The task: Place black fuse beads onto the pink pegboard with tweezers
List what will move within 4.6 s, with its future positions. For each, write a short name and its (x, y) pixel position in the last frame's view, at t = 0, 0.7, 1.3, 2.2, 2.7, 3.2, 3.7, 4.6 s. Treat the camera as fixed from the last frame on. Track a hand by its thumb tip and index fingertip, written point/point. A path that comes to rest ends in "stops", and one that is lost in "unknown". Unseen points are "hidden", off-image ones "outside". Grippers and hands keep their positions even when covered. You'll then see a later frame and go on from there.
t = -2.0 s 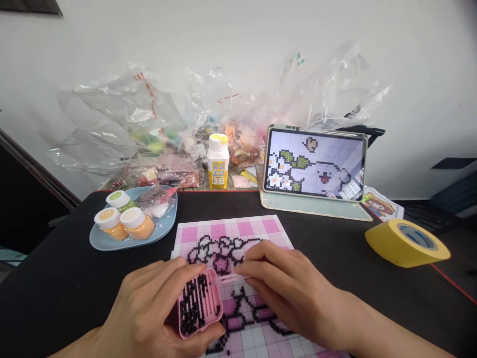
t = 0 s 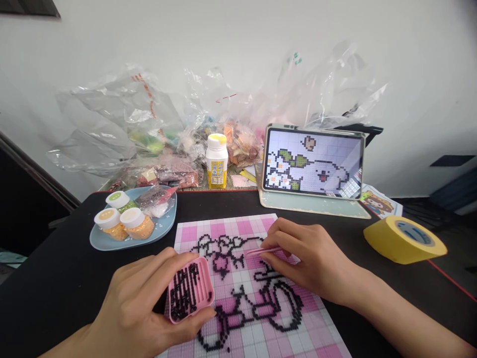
pink square tray of black beads: (190, 289) (185, 282) (92, 349) (101, 312) (112, 326) (150, 287) (156, 275) (163, 258)
pink tweezers: (265, 251) (266, 241) (272, 233) (272, 231) (272, 233) (273, 232) (276, 228) (274, 226)
left hand: (208, 301)/(200, 260) (202, 295)/(197, 259) outside/(126, 294) (135, 321)/(127, 276) (133, 339)/(127, 274) (176, 305)/(168, 262) (177, 284)/(167, 242) (177, 269)/(173, 229)
right hand: (265, 250)/(265, 252) (268, 243)/(267, 243) (271, 235)/(271, 234) (270, 235)/(270, 234) (270, 235)/(270, 234) (272, 235)/(270, 232) (275, 229)/(275, 229) (273, 225)/(270, 229)

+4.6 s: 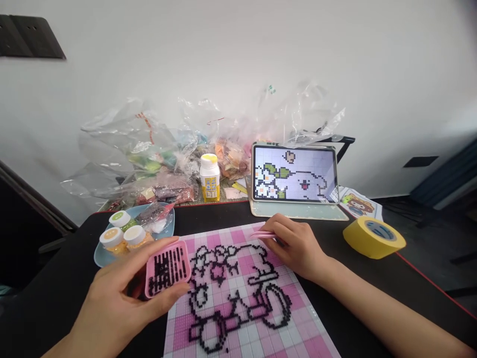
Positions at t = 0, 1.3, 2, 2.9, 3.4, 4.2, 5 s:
pink square tray of black beads: (168, 270) (177, 267) (174, 277) (169, 280) (171, 283) (165, 280) (196, 259)
pink tweezers: (263, 235) (268, 217) (264, 224) (268, 228) (262, 238) (262, 244) (261, 242)
left hand: (180, 279)/(175, 244) (176, 243)/(194, 240) (173, 245)/(195, 244) (172, 245)/(193, 249) (178, 254)/(196, 252) (172, 247)/(194, 253) (195, 232)/(219, 246)
right hand: (263, 233)/(261, 238) (278, 219)/(273, 222) (271, 224)/(271, 231) (265, 225)/(272, 233) (260, 240)/(258, 239) (259, 240)/(261, 243) (255, 243)/(257, 241)

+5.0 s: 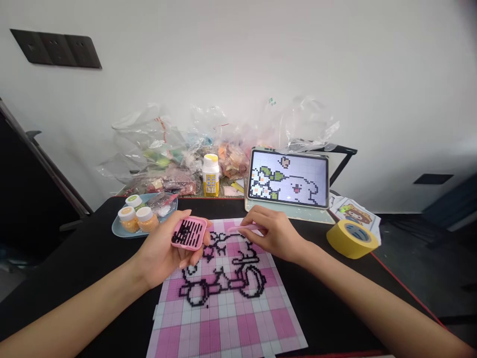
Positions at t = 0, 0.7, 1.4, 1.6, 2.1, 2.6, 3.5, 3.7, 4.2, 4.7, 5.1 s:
pink square tray of black beads: (189, 233) (191, 244) (197, 248) (202, 251) (207, 256) (206, 255) (193, 248) stops
pink tweezers: (245, 229) (252, 223) (250, 225) (239, 232) (234, 245) (232, 244) (258, 206) (267, 200) (266, 199) (267, 183) (266, 180)
left hand: (191, 214)/(208, 225) (194, 222)/(212, 235) (198, 220)/(214, 231) (200, 223)/(216, 232) (205, 228)/(222, 236) (206, 227)/(222, 237) (194, 218)/(210, 235) (195, 218)/(212, 233) (193, 220)/(212, 237) (189, 218)/(211, 237) (189, 217)/(212, 235)
right hand: (240, 228)/(243, 229) (250, 223)/(254, 225) (252, 227)/(248, 226) (249, 233)/(241, 231) (241, 244)/(233, 244) (242, 245)/(234, 243) (260, 212)/(260, 211) (268, 204)/(269, 206) (267, 201)/(269, 204) (266, 184)/(270, 189) (266, 180)/(268, 184)

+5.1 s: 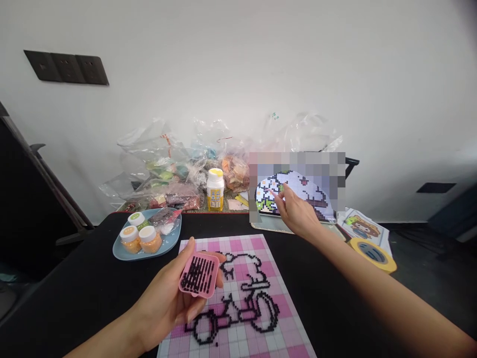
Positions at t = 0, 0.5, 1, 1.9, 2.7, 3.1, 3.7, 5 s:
pink square tray of black beads: (199, 274) (209, 272) (212, 277) (207, 267) (207, 271) (211, 278) (213, 277) (194, 274)
pink tweezers: (274, 195) (240, 258) (241, 268) (256, 247) (247, 256) (241, 267) (243, 266) (255, 262)
left hand: (198, 238)/(222, 259) (203, 243)/(230, 263) (207, 245)/(227, 256) (201, 239)/(226, 260) (205, 245)/(224, 266) (217, 254)/(228, 257) (212, 254)/(230, 268) (201, 246)/(214, 263)
right hand: (274, 196)/(276, 199) (247, 261)/(245, 260) (244, 270)/(241, 268) (259, 249)/(259, 254) (250, 259)/(248, 258) (244, 268)/(241, 265) (245, 267)/(243, 267) (257, 261)/(256, 264)

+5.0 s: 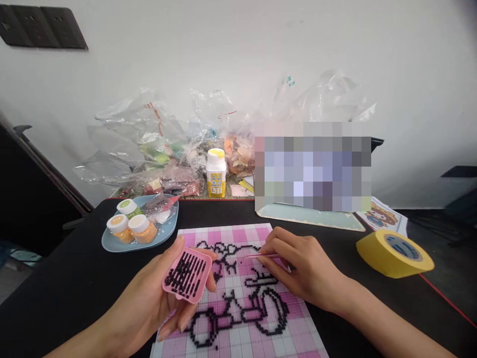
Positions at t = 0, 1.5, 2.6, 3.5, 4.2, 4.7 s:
pink tweezers: (260, 257) (255, 260) (278, 217) (287, 203) (286, 205) (277, 216)
left hand: (195, 242)/(212, 259) (197, 245)/(216, 276) (196, 245)/(216, 291) (193, 243)/(215, 289) (194, 244)/(209, 273) (193, 245)/(214, 284)
right hand: (262, 256)/(261, 258) (258, 259)/(255, 261) (286, 221)/(285, 225) (293, 208)/(293, 214) (290, 209)/(291, 217) (283, 220)/(283, 228)

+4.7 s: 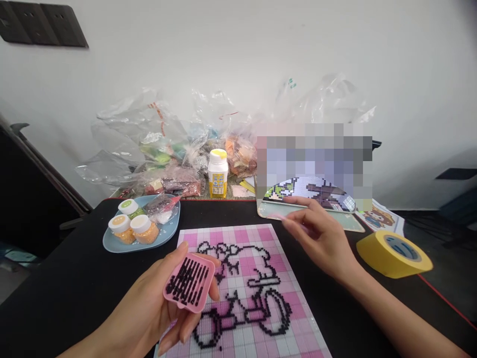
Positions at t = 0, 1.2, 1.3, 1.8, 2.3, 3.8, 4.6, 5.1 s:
pink square tray of black beads: (189, 281) (191, 280) (191, 280) (192, 280) (200, 287) (195, 281) (196, 280) (208, 278)
pink tweezers: (279, 217) (258, 267) (258, 267) (258, 266) (260, 265) (258, 266) stops
left hand: (197, 246)/(219, 284) (198, 245)/(222, 274) (197, 244)/(220, 273) (202, 246)/(221, 265) (206, 251)/(228, 269) (201, 245)/(222, 264) (203, 245)/(225, 270) (200, 251)/(217, 250)
right hand: (285, 221)/(285, 228) (262, 266)/(260, 268) stops

